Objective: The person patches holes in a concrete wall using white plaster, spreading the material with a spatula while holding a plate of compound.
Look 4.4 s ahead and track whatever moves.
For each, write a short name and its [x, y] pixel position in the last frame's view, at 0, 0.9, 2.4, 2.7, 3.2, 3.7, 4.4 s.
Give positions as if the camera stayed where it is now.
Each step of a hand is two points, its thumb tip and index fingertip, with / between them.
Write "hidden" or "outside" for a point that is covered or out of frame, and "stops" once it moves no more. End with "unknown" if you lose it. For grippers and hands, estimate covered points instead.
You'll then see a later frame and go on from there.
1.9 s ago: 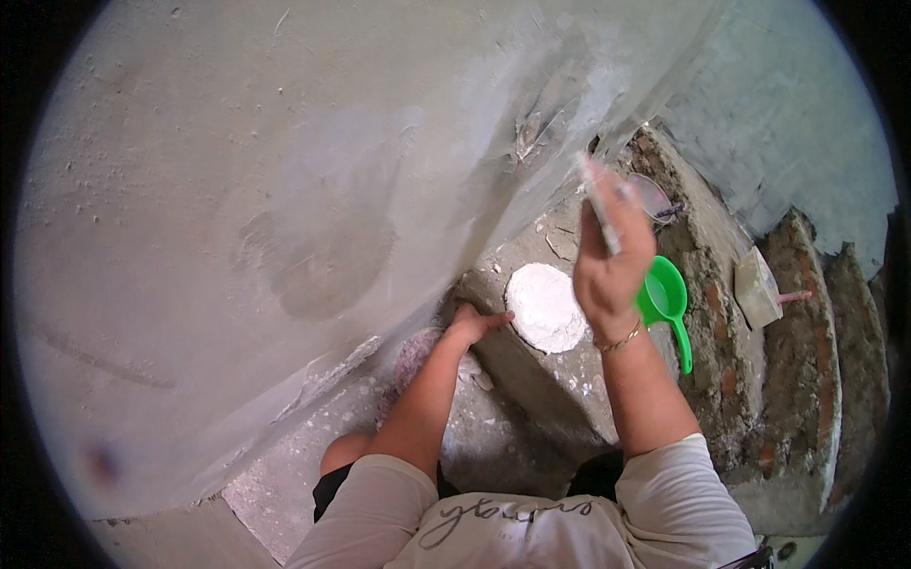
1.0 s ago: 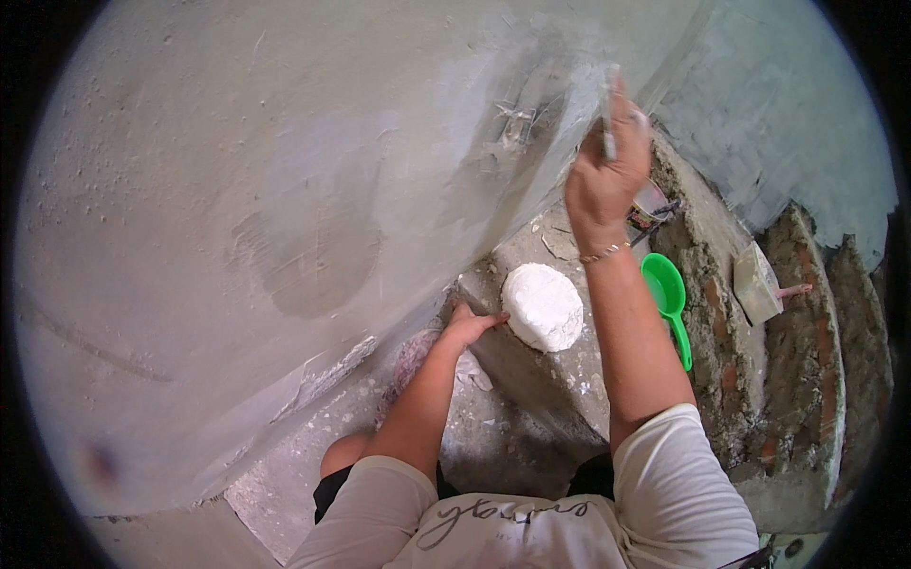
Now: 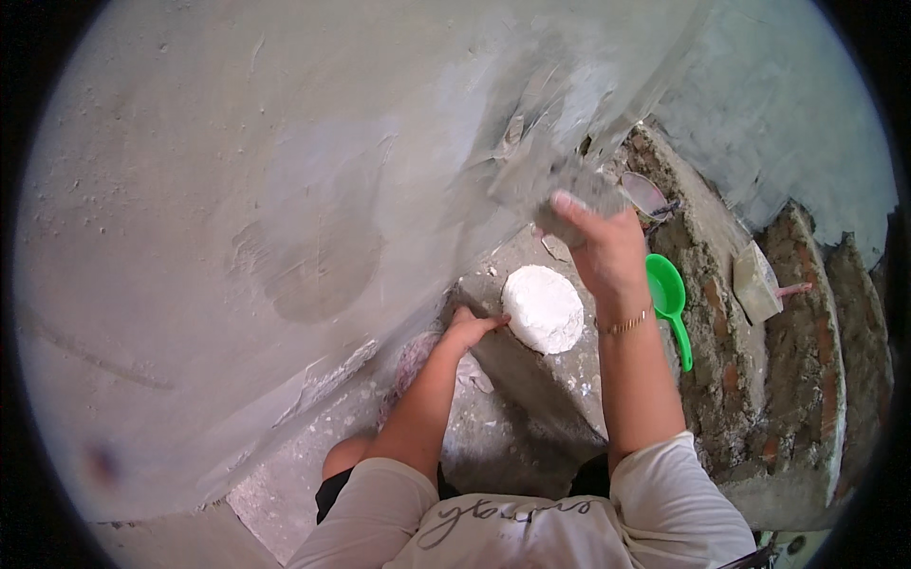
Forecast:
flat metal plaster spatula: [548, 182] [563, 138] [486, 191] [568, 193] [540, 233] [569, 159] [475, 146]
left hand: [507, 316]/[472, 307] [512, 320]/[476, 309] [511, 320]/[482, 302] [508, 320]/[477, 308] [511, 327]/[482, 306] [508, 318]/[475, 310] [512, 319]/[485, 293]
right hand: [555, 207]/[554, 185] [571, 170]/[569, 140] [481, 238]/[494, 176] [562, 227]/[566, 186] [534, 259]/[537, 194] [543, 211]/[561, 157] [476, 189]/[497, 126]

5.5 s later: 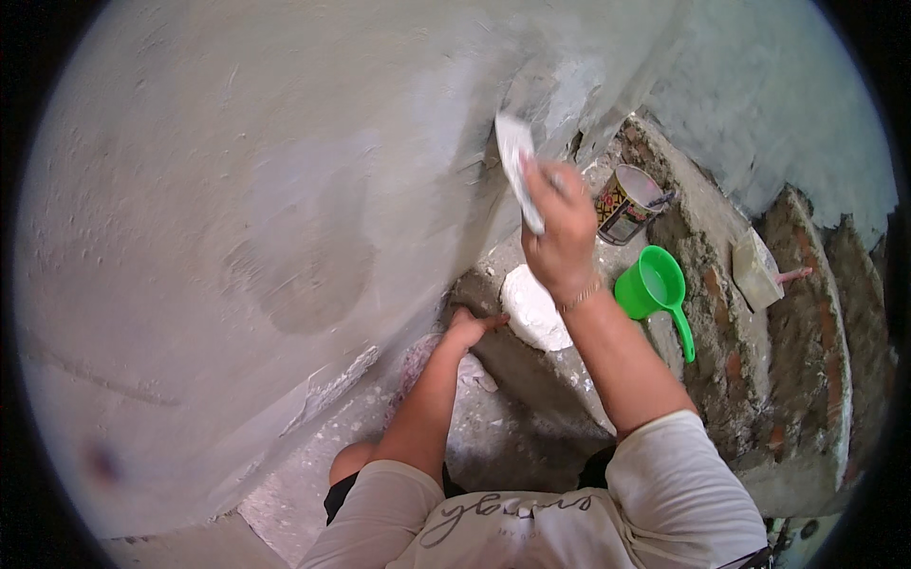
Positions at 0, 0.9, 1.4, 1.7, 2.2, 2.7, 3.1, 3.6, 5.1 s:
flat metal plaster spatula: [518, 168] [563, 185] [509, 166] [489, 256] [517, 191] [530, 136] [541, 251] [492, 207] [549, 87]
right hand: [536, 200]/[527, 159] [552, 192]/[549, 188] [501, 213]/[521, 165] [511, 284]/[507, 245] [535, 226]/[521, 184] [543, 184]/[542, 132] [552, 278]/[542, 238] [528, 230]/[511, 194] [565, 145]/[559, 85]

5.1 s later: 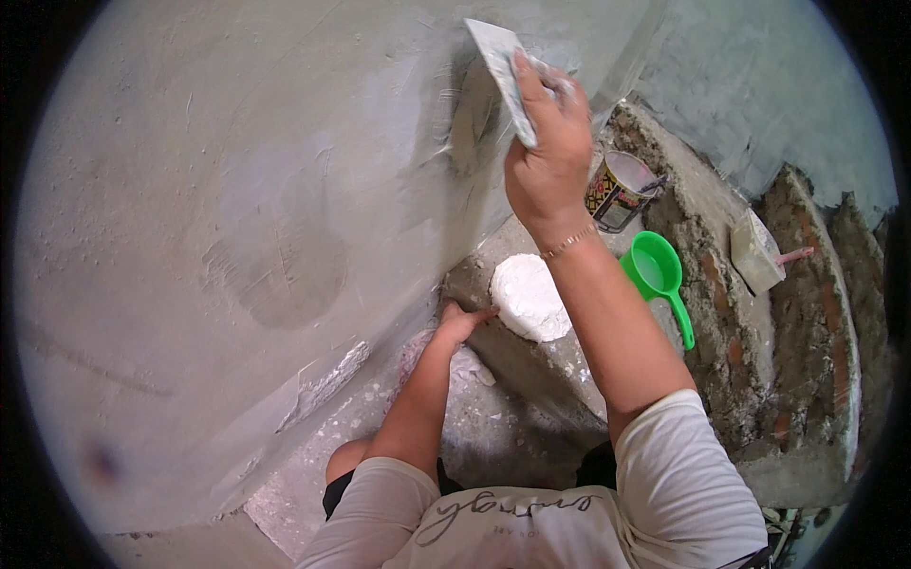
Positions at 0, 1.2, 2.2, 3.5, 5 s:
flat metal plaster spatula: [503, 74] [484, 130] [454, 262] [487, 236] [686, 396]
right hand: [526, 131]/[511, 71] [517, 162]/[502, 120] [480, 277]/[463, 241] [502, 264]/[495, 226] [688, 418]/[683, 396]

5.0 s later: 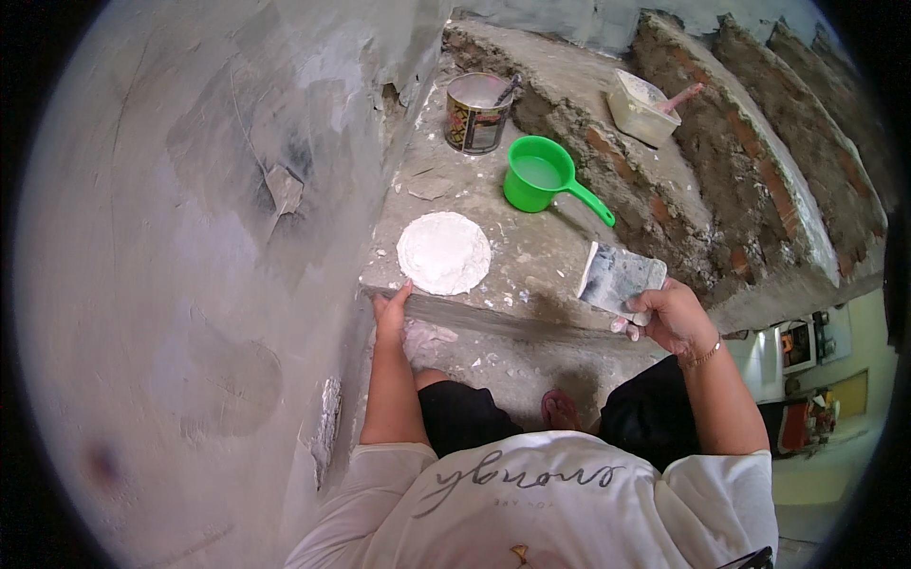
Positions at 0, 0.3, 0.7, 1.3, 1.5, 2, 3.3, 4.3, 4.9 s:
flat metal plaster spatula: [622, 282] [657, 305] [610, 200] outside [421, 20] [488, 207] [508, 248] [510, 245] [478, 212]
left hand: [409, 283]/[386, 286] [407, 282]/[383, 283] [384, 276]/[368, 282] [374, 279]/[368, 279] [370, 283]/[362, 281] [378, 283]/[367, 281] [366, 288]/[360, 294] [367, 290]/[362, 299] [379, 290]/[376, 296]
right hand: [634, 302]/[620, 282] [668, 328]/[657, 311] [611, 212]/[604, 201] outside [421, 27]/[416, 14] [493, 218]/[487, 206] [514, 260]/[511, 258] [514, 257]/[509, 253] [488, 214]/[487, 211]

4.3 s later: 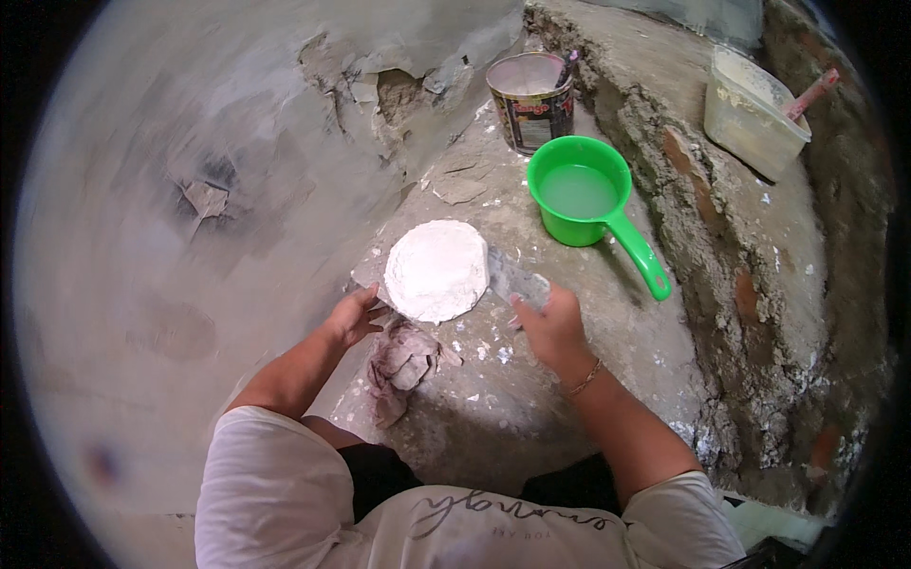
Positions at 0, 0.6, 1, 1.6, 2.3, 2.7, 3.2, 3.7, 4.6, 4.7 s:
flat metal plaster spatula: [518, 282] [476, 229] [448, 244] [453, 284] [470, 228] [436, 262] [429, 277] [421, 284] [445, 261] [424, 277]
left hand: [375, 283]/[383, 289] [387, 286]/[395, 290] [404, 305]/[403, 294] [419, 296]/[404, 279] [422, 295]/[398, 279] [421, 296]/[398, 280] [422, 296]/[398, 279] [423, 298]/[386, 283] stops
right hand: [516, 298]/[517, 291] [483, 235]/[491, 230] [456, 248]/[465, 248] [466, 285]/[463, 274] [472, 233]/[476, 220] [446, 265]/[457, 264] [431, 278]/[448, 273] [436, 284]/[439, 282] [448, 260]/[464, 260] [433, 278]/[446, 278]

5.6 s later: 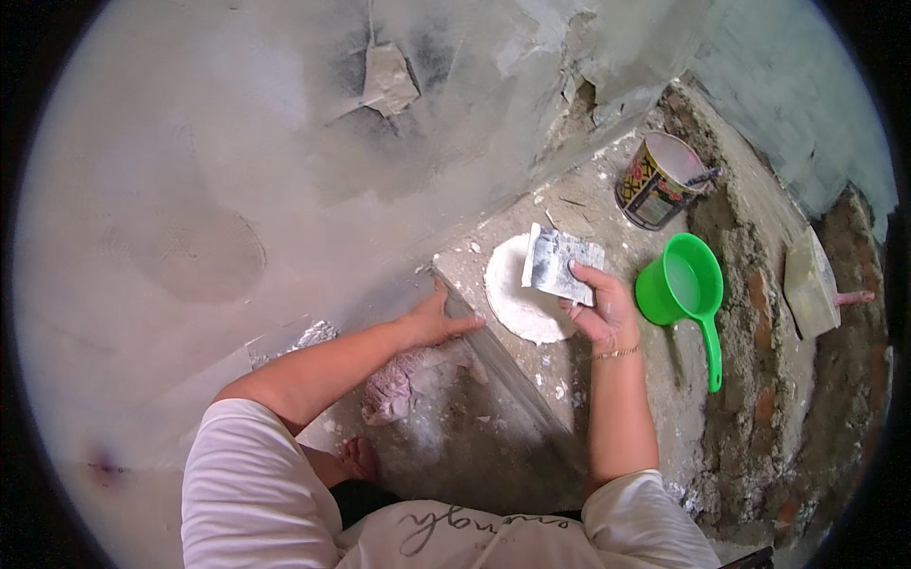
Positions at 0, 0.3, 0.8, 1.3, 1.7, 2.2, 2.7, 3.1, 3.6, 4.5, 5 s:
flat metal plaster spatula: [561, 265] [539, 212] [421, 125] [495, 79] [402, 204] [438, 149] [471, 123] [394, 159] [435, 52] [486, 155] [445, 182]
left hand: [482, 319]/[447, 283] [478, 305]/[434, 278] [483, 303]/[461, 276] [477, 299]/[447, 289] [472, 301]/[446, 289] [484, 302]/[469, 282] [478, 300]/[449, 288] [481, 305]/[470, 285] [484, 299]/[454, 294] [479, 303]/[457, 295] [478, 304]/[457, 293]
right hand: [575, 265]/[565, 255] [545, 232]/[543, 212] [409, 181]/[422, 110] [486, 117]/[493, 63] [449, 218]/[413, 175] [437, 166]/[448, 145] [458, 139]/[460, 122] [413, 199]/[402, 134] [473, 109]/[459, 40] [487, 187]/[480, 141] [461, 203]/[444, 164]

